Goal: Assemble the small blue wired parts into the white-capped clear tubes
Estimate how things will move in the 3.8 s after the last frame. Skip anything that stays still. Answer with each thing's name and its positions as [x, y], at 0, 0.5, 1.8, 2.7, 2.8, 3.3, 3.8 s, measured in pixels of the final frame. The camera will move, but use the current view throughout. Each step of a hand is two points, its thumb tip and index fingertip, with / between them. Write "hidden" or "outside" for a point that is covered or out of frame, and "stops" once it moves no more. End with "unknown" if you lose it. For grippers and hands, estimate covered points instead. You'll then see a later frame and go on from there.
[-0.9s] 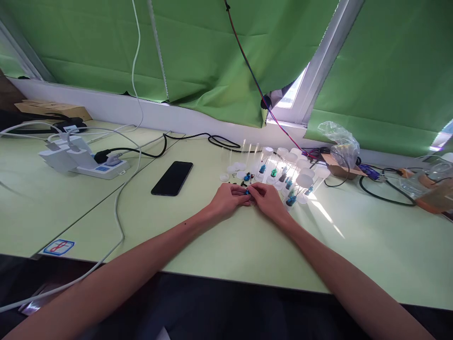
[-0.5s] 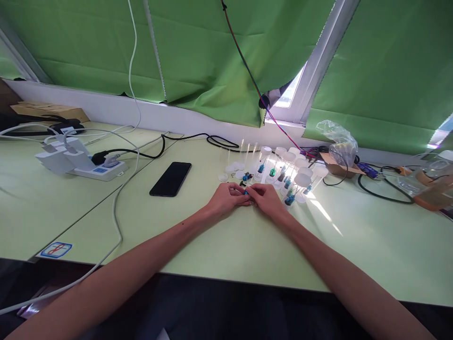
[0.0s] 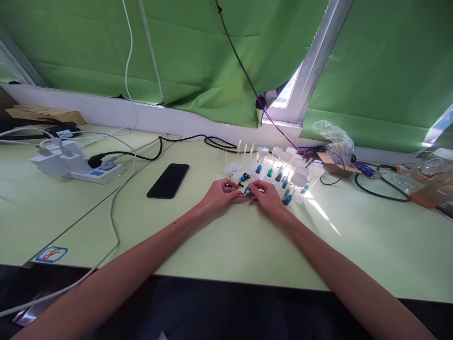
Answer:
left hand: [247, 190]/[238, 189] [245, 183]/[236, 184] [245, 182]/[243, 184] [244, 181]/[241, 182] [243, 182]/[240, 183] [241, 184]/[241, 183] [242, 186]/[244, 186]
right hand: [247, 183]/[248, 190] [248, 181]/[249, 187] [248, 183]/[246, 186] [246, 186]/[243, 184] [245, 187]/[242, 185] [244, 188]/[238, 187] [244, 188]/[237, 187]

